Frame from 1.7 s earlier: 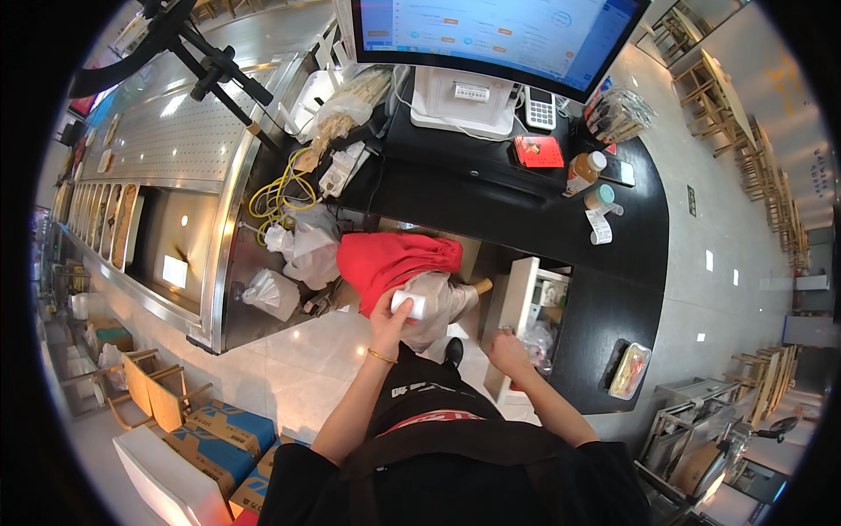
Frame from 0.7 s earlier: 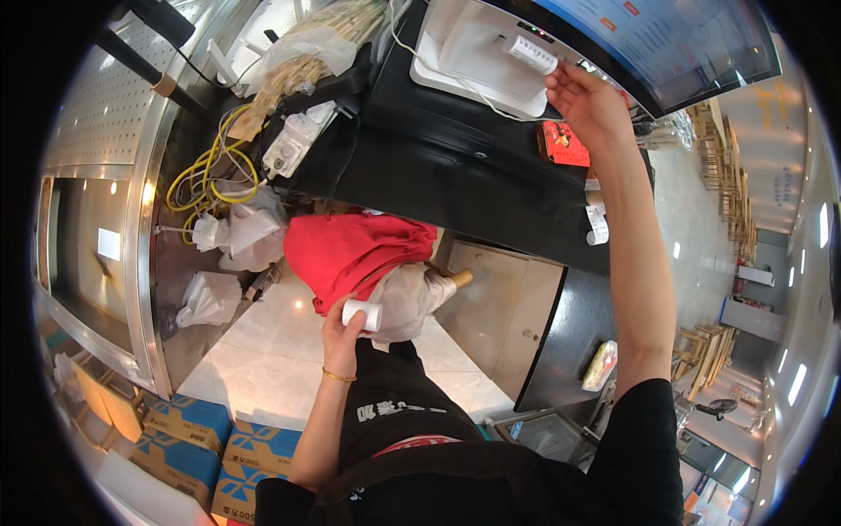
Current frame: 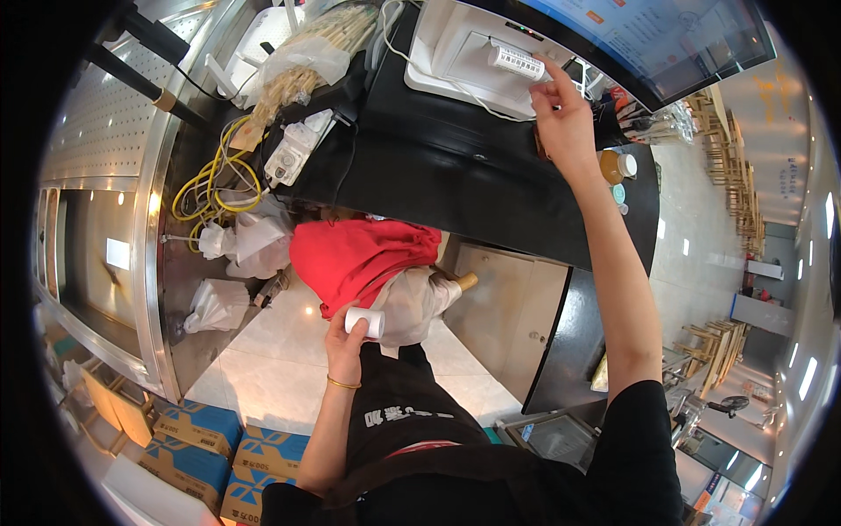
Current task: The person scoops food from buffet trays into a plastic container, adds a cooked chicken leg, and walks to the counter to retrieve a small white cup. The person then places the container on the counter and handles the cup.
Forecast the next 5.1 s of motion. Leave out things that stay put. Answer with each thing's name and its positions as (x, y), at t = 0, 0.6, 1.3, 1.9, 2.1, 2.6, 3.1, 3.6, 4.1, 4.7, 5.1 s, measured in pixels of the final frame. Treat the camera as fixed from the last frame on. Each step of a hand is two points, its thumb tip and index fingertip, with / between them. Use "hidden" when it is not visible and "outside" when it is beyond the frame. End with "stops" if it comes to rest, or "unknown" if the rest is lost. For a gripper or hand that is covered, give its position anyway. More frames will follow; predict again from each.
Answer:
full white receipt paper roll: (365, 322) (367, 322) (410, 280) (507, 361) (539, 387) (570, 395) (578, 400) (568, 406) (573, 428) (581, 435) (580, 435)
white receipt printer cover: (493, 66) (494, 99) (487, 102) stops
left hand: (363, 320)/(356, 302) (366, 322)/(359, 303) (412, 298)/(401, 240) (498, 390)/(498, 323) (532, 423)/(539, 354) (568, 423)/(573, 363) (574, 433)/(570, 370) (564, 438)/(568, 368) (566, 460)/(573, 382) (563, 463)/(583, 399) (571, 464)/(577, 394)
right hand: (538, 96)/(532, 60) (506, 122)/(521, 106) (435, 304)/(431, 265) (543, 368)/(510, 343) (578, 375)/(530, 374) (601, 397)/(573, 379) (600, 394)/(595, 366) (581, 410)/(585, 376) (591, 432)/(590, 401) (599, 437)/(597, 411) (592, 439)/(594, 413)

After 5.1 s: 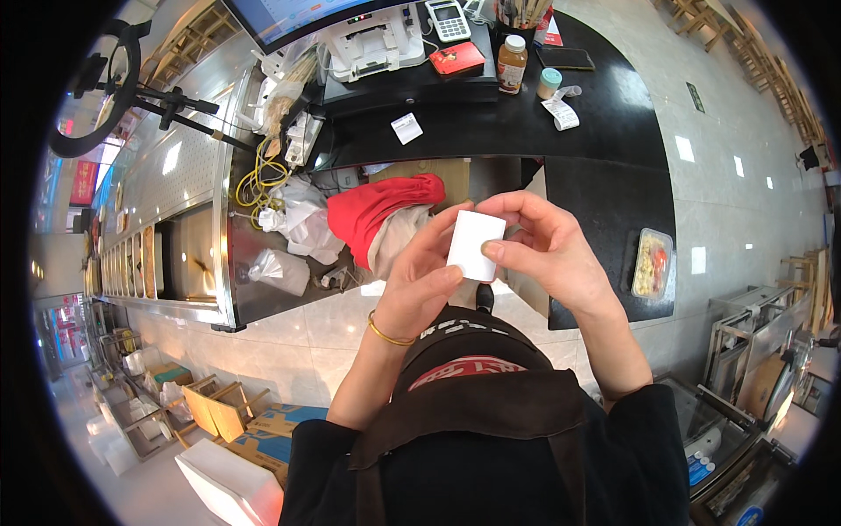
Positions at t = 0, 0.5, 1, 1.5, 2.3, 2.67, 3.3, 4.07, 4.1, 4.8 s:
left hand: (457, 272)/(466, 206) (476, 289)/(470, 213) (489, 292)/(471, 213) (489, 281)/(464, 206) stops
right hand: (493, 249)/(482, 215) (506, 261)/(489, 225) (512, 260)/(492, 223) (511, 251)/(505, 235) (517, 243)/(513, 231) (517, 244)/(512, 230) (513, 253)/(508, 234) (509, 258)/(504, 235) stops

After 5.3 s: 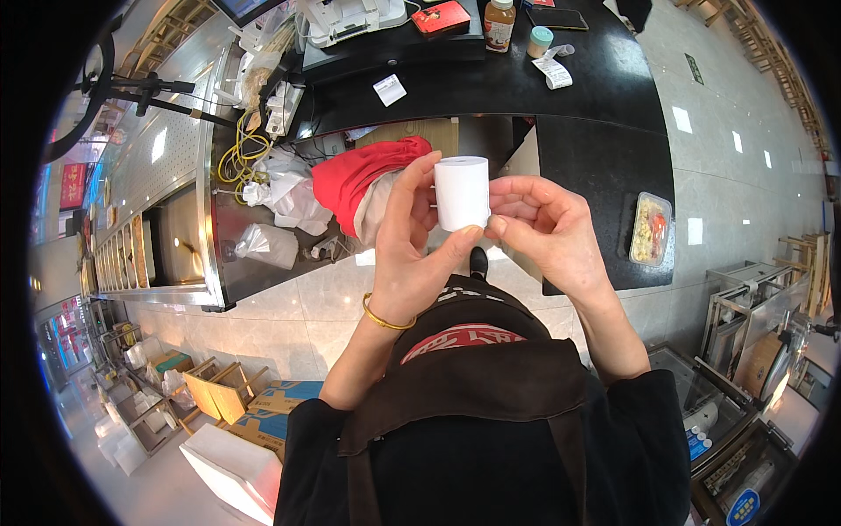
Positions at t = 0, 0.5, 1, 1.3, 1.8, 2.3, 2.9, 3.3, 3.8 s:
full white receipt paper roll: (461, 193) (465, 190) (472, 195) (477, 196) (486, 193) (488, 195) (490, 204) stops
left hand: (479, 233)/(437, 154) (482, 231)/(439, 152) (486, 235)/(448, 157) (491, 236)/(452, 157) (499, 234)/(463, 151) (503, 235)/(465, 155) (503, 245)/(467, 164) (499, 248)/(464, 168) unknown
right hand: (495, 222)/(489, 189) (497, 217)/(490, 186) (506, 198)/(502, 179) (512, 193)/(505, 180) (521, 187)/(513, 174) (527, 186)/(514, 180) (527, 191)/(516, 189) stops

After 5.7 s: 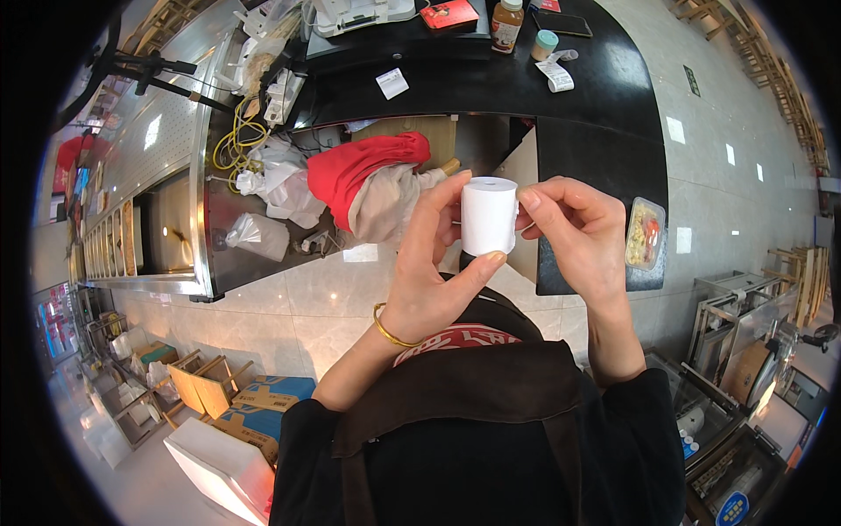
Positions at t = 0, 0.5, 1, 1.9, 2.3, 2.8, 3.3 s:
full white receipt paper roll: (489, 216) (492, 215) (486, 209) (476, 209) (478, 211) (475, 206) (478, 203)
right hand: (527, 195)/(518, 198) (532, 196)/(521, 197) (524, 211)/(521, 209) (512, 211)/(512, 213) (516, 210)/(513, 210) (511, 221)/(508, 218) (512, 224)/(511, 223)

